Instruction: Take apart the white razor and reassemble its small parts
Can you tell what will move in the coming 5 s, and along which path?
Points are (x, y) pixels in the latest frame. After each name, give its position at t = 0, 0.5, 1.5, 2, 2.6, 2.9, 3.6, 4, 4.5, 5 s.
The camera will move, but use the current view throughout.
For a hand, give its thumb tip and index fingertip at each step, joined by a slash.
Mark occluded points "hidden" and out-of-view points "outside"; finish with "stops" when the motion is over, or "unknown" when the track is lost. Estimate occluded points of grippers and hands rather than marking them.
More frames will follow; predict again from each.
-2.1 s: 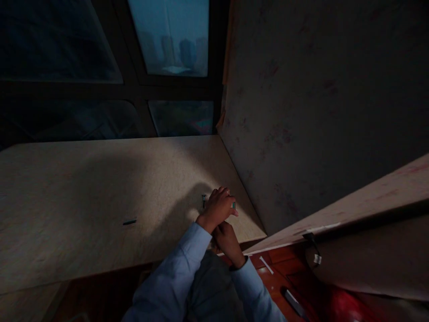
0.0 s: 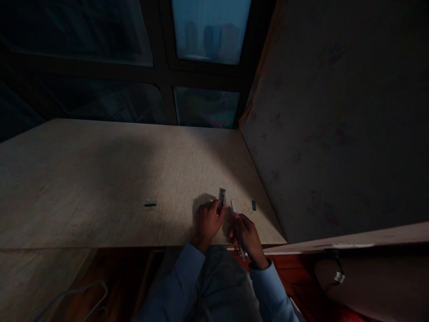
white toothbrush: (238, 228) (235, 226) (264, 215) (264, 212) (263, 213) (251, 219) (218, 222) (201, 225) (203, 223) (207, 222)
clear plastic cartridge tray: (150, 204) (150, 204) (150, 204) (150, 204) (150, 204) (150, 204) (152, 205) (163, 208) (193, 212) (197, 218)
green razor cartridge: (150, 205) (150, 205) (150, 205) (150, 205) (150, 205) (150, 205) (152, 205) (164, 205) (193, 211) (198, 216)
left hand: (222, 207)/(221, 203) (225, 209)/(224, 203) (219, 208)/(222, 207) (219, 209)/(222, 207) (217, 210)/(221, 210) (195, 211)/(199, 207) (155, 210)/(149, 195) (168, 211)/(160, 196) (194, 217)/(190, 202) (200, 220)/(197, 207)
right hand: (235, 214)/(233, 224) (233, 216)/(231, 224) (259, 209)/(259, 204) (261, 209)/(260, 208) (261, 214)/(261, 209) (250, 219)/(249, 214) (217, 220)/(218, 216) (202, 218)/(202, 221) (193, 219)/(193, 214) (197, 219)/(196, 213)

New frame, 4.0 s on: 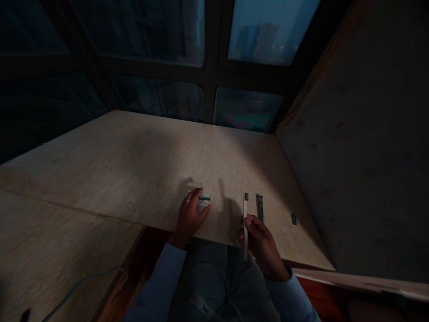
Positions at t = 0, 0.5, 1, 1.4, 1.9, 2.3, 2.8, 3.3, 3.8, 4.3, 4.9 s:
white toothbrush: (245, 226) (248, 224) (249, 224) (253, 221) (309, 228) (308, 228) stops
clear plastic cartridge tray: (204, 201) (232, 211) (233, 218) (235, 216) (234, 215) (234, 215) (233, 214) (231, 216) (230, 215) (253, 216) (287, 216)
green razor cartridge: (204, 199) (232, 210) (234, 216) (235, 216) (235, 214) (235, 215) (233, 213) (231, 214) (232, 212) (269, 229) (288, 243)
left hand: (208, 205)/(202, 190) (232, 217)/(229, 200) (235, 220)/(234, 207) (238, 222)/(233, 205) (237, 222)/(234, 205) (237, 223)/(233, 206) (238, 220)/(231, 202) (232, 221)/(229, 203) (233, 220)/(229, 204) (255, 223)/(249, 206) (291, 228)/(286, 213)
right hand: (247, 219)/(243, 222) (237, 218)/(235, 213) (239, 219)/(235, 213) (247, 221)/(244, 213) (307, 228)/(304, 225) (302, 225)/(300, 227) (262, 221)/(258, 218) (234, 217)/(229, 215) (237, 215)/(233, 214) (272, 232)/(268, 234) (292, 247)/(287, 245)

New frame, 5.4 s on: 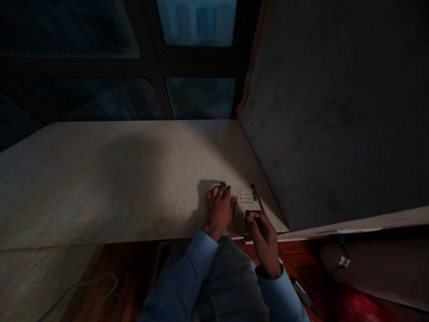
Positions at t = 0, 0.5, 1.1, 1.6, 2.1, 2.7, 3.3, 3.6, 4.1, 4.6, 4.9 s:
silver and black razor handle: (223, 190) (221, 194) (216, 198) (205, 204) (183, 210) (182, 206) (183, 204) (182, 204) (182, 209) (188, 213) (191, 213)
green razor cartridge: (247, 216) (260, 201) (252, 202) (236, 205) (201, 202) (194, 203) (194, 206) (201, 196) (194, 197) (199, 202) (202, 203)
left hand: (236, 197)/(231, 187) (224, 201)/(222, 195) (218, 202)/(218, 192) (209, 197)/(209, 195) (193, 200)/(198, 198) (190, 198)/(194, 205) (190, 199)/(195, 203) (179, 191)/(188, 208) (183, 197)/(184, 216) (187, 204)/(198, 220) (189, 205)/(202, 220)
right hand: (251, 219)/(248, 218) (261, 204)/(260, 202) (252, 204)/(252, 203) (238, 209)/(239, 206) (203, 208)/(206, 202) (194, 211)/(193, 196) (193, 215)/(193, 200) (197, 203)/(201, 192) (193, 204)/(193, 192) (199, 209)/(198, 195) (203, 212)/(199, 198)

